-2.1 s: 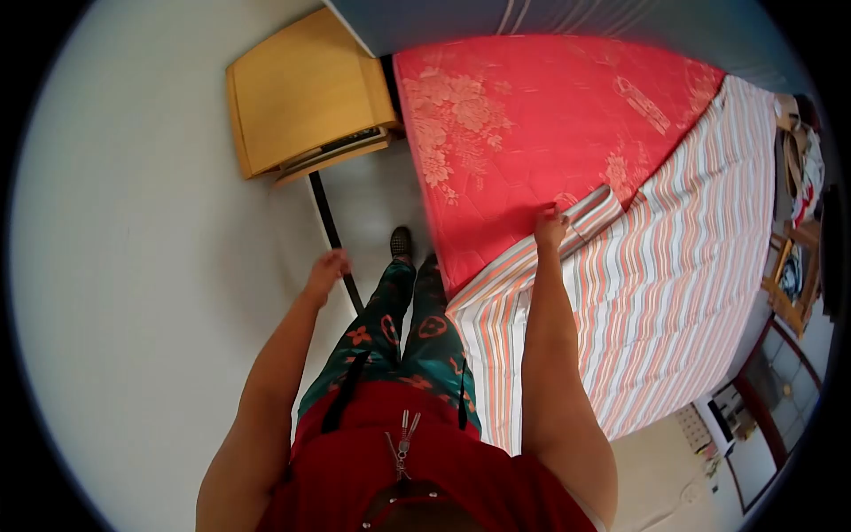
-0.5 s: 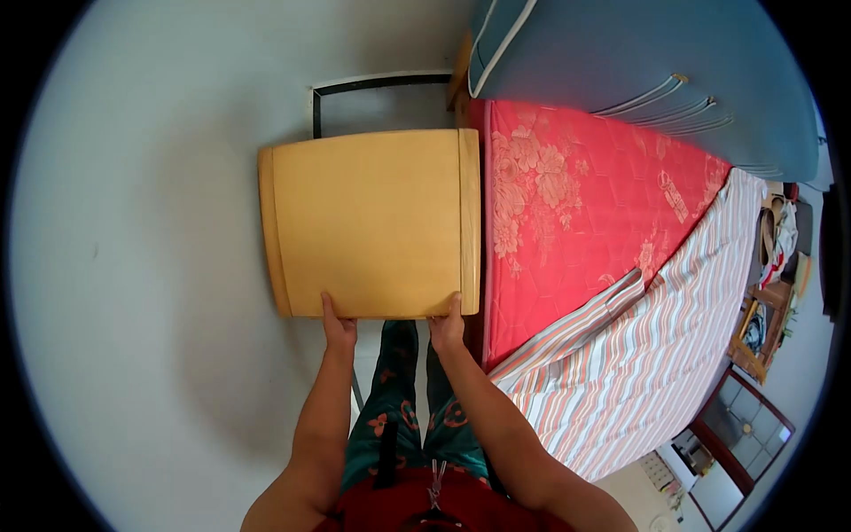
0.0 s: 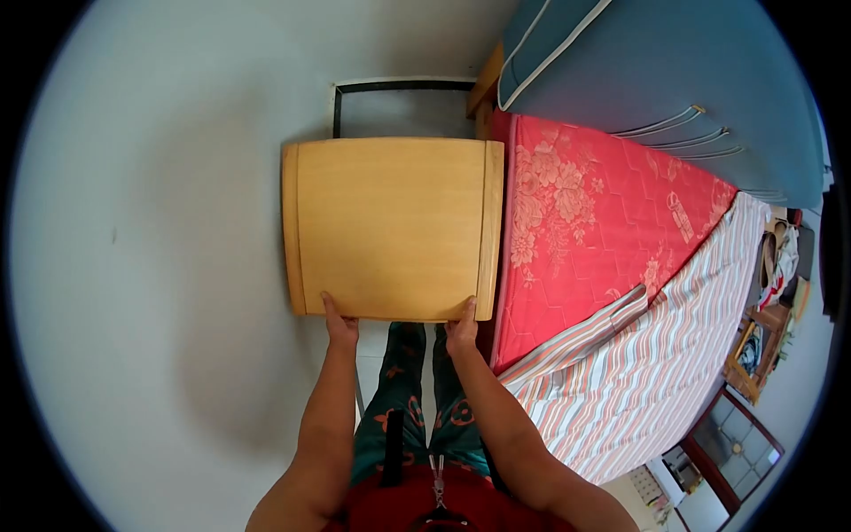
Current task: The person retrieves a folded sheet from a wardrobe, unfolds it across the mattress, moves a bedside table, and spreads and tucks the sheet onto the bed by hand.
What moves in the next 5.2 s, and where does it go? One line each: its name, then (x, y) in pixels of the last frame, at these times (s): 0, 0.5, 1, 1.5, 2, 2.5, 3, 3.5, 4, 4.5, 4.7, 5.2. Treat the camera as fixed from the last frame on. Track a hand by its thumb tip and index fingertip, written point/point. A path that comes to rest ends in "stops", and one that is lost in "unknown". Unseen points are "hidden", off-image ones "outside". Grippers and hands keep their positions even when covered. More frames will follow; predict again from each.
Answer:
wooden bedside table: (391, 229) (389, 258) (389, 255) (390, 254) (390, 256) (390, 295) (389, 301) (388, 300) (391, 299) (391, 302) (391, 305) (393, 340)
left hand: (323, 294)/(335, 290) (324, 324)/(337, 316) (326, 324)/(339, 317) (327, 324)/(341, 319) (326, 326)/(339, 321) (330, 358)/(342, 352) (328, 363)/(340, 355) (329, 364)/(341, 355) (330, 364)/(340, 354) (331, 364)/(343, 354) (330, 364)/(339, 356) (333, 379)/(344, 372)
right hand: (473, 298)/(459, 303) (473, 329)/(459, 325) (471, 328)/(460, 325) (472, 328)/(459, 325) (472, 329)/(457, 324) (468, 361)/(455, 356) (465, 371)/(455, 363) (464, 370)/(453, 363) (465, 370)/(452, 363) (464, 369)/(452, 362) (464, 372)/(453, 364) (462, 384)/(450, 378)

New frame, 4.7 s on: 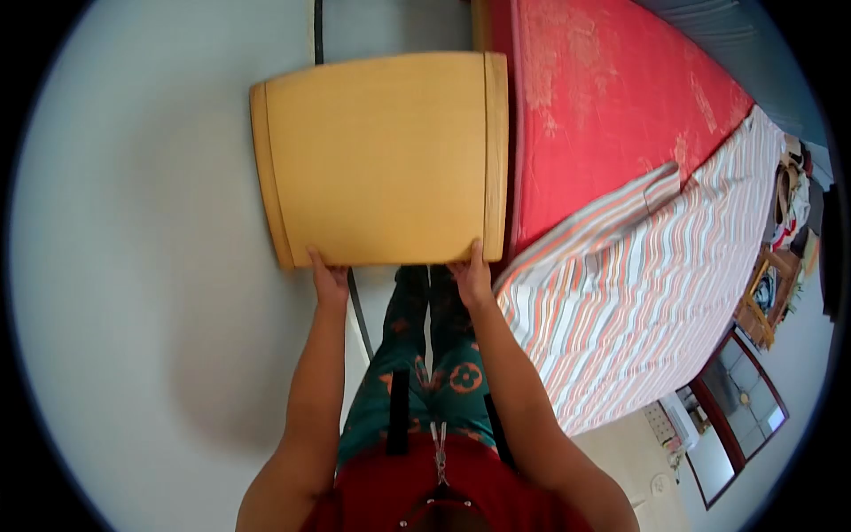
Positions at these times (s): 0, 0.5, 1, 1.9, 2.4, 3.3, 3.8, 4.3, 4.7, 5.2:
wooden bedside table: (382, 160) (385, 207) (387, 264) (384, 264) (382, 255) (387, 279) (390, 279) (388, 274) (388, 271) (384, 254)
left hand: (309, 251)/(322, 242) (314, 272)/(329, 264) (328, 336)/(341, 323) (329, 330)/(339, 319) (324, 322)/(336, 317) (334, 346)/(348, 342) (332, 352)/(351, 344) (329, 347)/(348, 339) (329, 343)/(348, 339) (322, 312)/(339, 306)
right hand: (480, 244)/(465, 239) (478, 264)/(462, 260) (474, 332)/(461, 318) (470, 328)/(456, 321) (471, 321)/(460, 312) (473, 346)/(462, 332) (477, 350)/(461, 334) (477, 345)/(459, 330) (478, 340)/(460, 325) (481, 304)/(462, 294)

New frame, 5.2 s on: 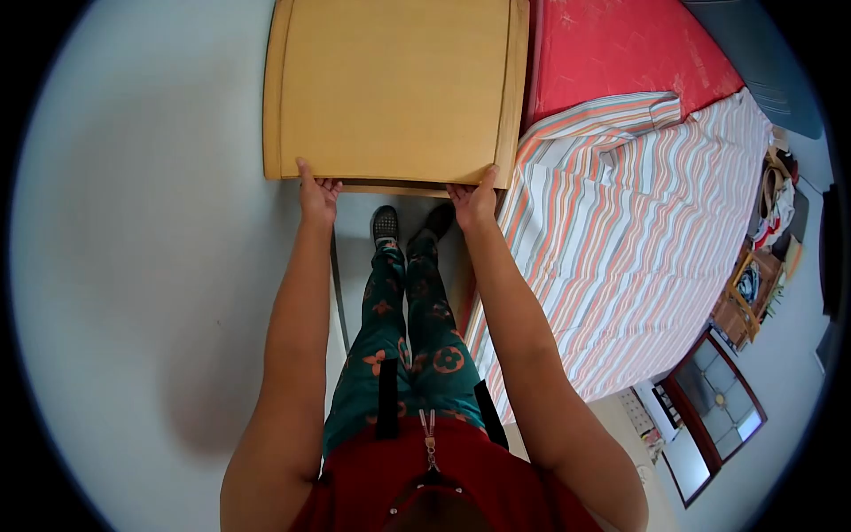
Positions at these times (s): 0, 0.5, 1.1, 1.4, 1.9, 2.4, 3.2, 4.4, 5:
wooden bedside table: (392, 90) (391, 101) (390, 104) (393, 91) (393, 91) (393, 88) (391, 82) (395, 73) (396, 75)
left hand: (299, 160)/(321, 161) (296, 167)/(311, 164) (294, 187)/(314, 184) (296, 166)/(315, 167) (295, 165)/(312, 164) (295, 161)/(316, 163) (286, 150)/(257, 158) (337, 65)/(313, 52) (341, 66)/(314, 50)
right hand: (497, 167)/(471, 166) (500, 171)/(470, 169) (494, 198)/(469, 194) (494, 177)/(469, 179) (494, 173)/(471, 177) (498, 171)/(469, 174) (496, 46)/(519, 27) (482, 30)/(498, 19) (487, 33)/(501, 18)

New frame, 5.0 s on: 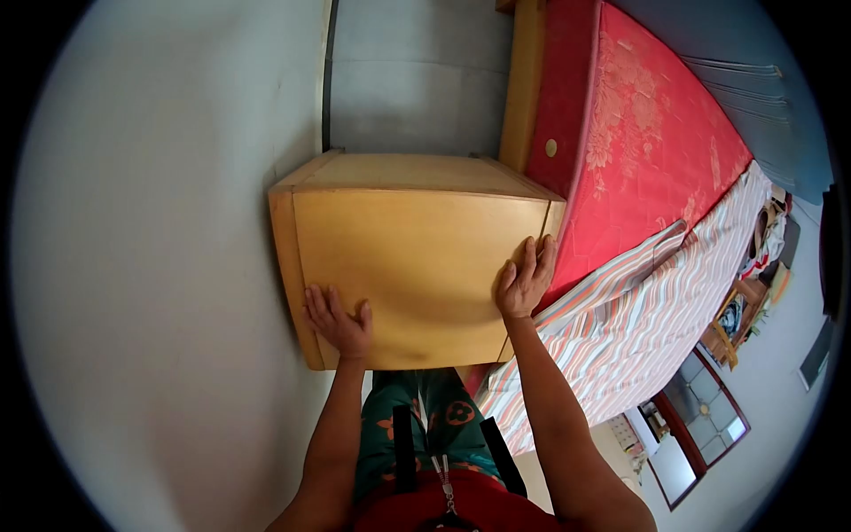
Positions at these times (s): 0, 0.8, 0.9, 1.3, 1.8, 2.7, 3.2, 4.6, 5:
striped bed sheet: (638, 326) (638, 326) (638, 326) (612, 356) (639, 366) (640, 340) (650, 342) (677, 323) (635, 315)
left hand: (363, 302)/(330, 285) (389, 346)/(372, 334) (412, 355)/(403, 344) (553, 365)/(560, 350) (580, 413)/(591, 409) (538, 422)/(542, 418) (549, 430)/(553, 427) (563, 303)/(557, 303) (547, 288)/(542, 283)
right hand: (515, 262)/(533, 239) (527, 334)/(547, 317) (538, 362)/(559, 350) (515, 400)/(533, 382) (511, 398)/(523, 377) (628, 280)/(636, 272) (648, 295)/(649, 289) (685, 205)/(703, 178) (541, 346)/(561, 329)

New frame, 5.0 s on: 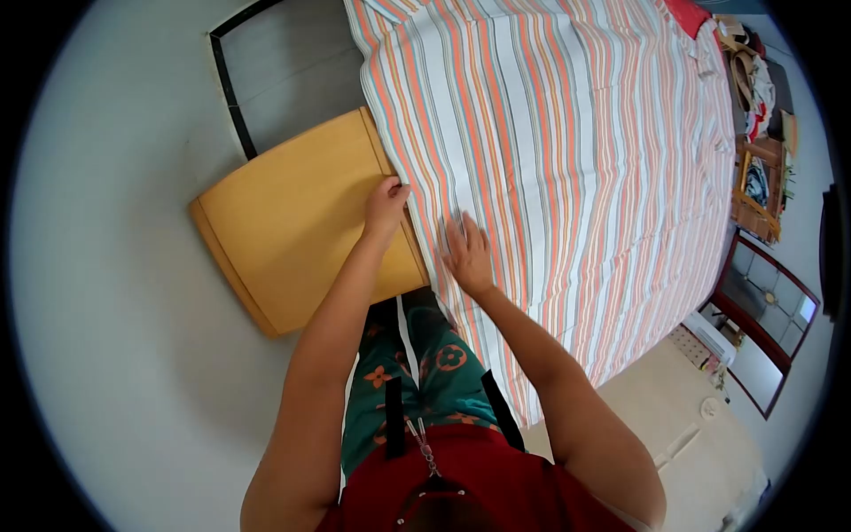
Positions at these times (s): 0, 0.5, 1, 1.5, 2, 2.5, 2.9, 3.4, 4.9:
striped bed sheet: (558, 180) (561, 173) (545, 119) (503, 77) (477, 61) (525, 98) (565, 157) (565, 157) (548, 335)
left hand: (406, 185)/(406, 185) (312, 155)/(288, 145) (292, 145)/(262, 145) (294, 144)/(261, 144) (294, 142)/(262, 141) (298, 140)/(266, 141) (302, 151)/(271, 153) (313, 150)/(278, 152) (502, 348)/(527, 324)
right hand: (446, 251)/(452, 222) (443, 257)/(431, 241) (440, 59)/(443, 37) outside (357, 64)/(350, 46) (375, 87)/(368, 78) (458, 90)/(479, 70) (477, 347)/(485, 325) (497, 419)/(491, 419)

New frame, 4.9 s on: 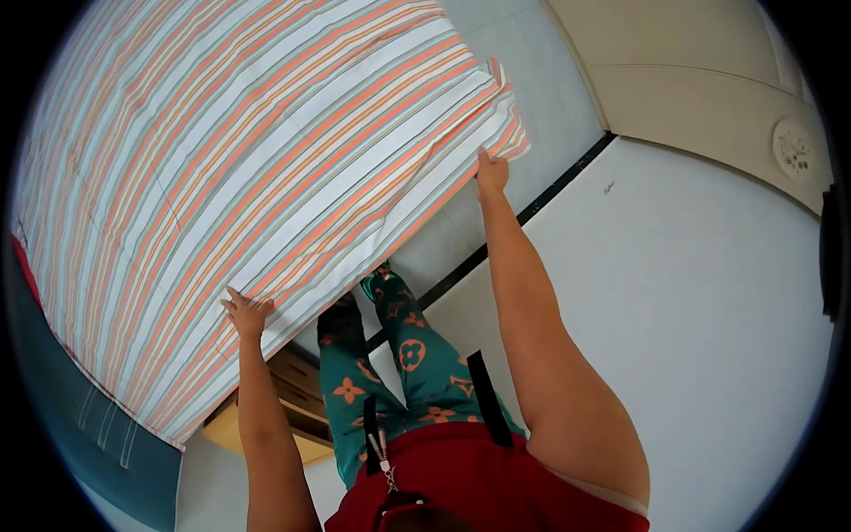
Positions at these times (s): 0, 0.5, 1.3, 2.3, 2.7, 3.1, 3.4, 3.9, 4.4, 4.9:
striped bed sheet: (253, 173) (259, 136) (179, 142) stops
left hand: (270, 301)/(227, 286) (268, 298)/(228, 287) (465, 199)/(452, 167) (507, 98)/(483, 109) outside (571, 12)/(550, 19) outside unknown
right hand: (483, 149)/(485, 160) (509, 178)/(511, 184) (505, 137)/(500, 123) (646, 76)/(636, 74) (645, 6)/(639, 9) outside unknown

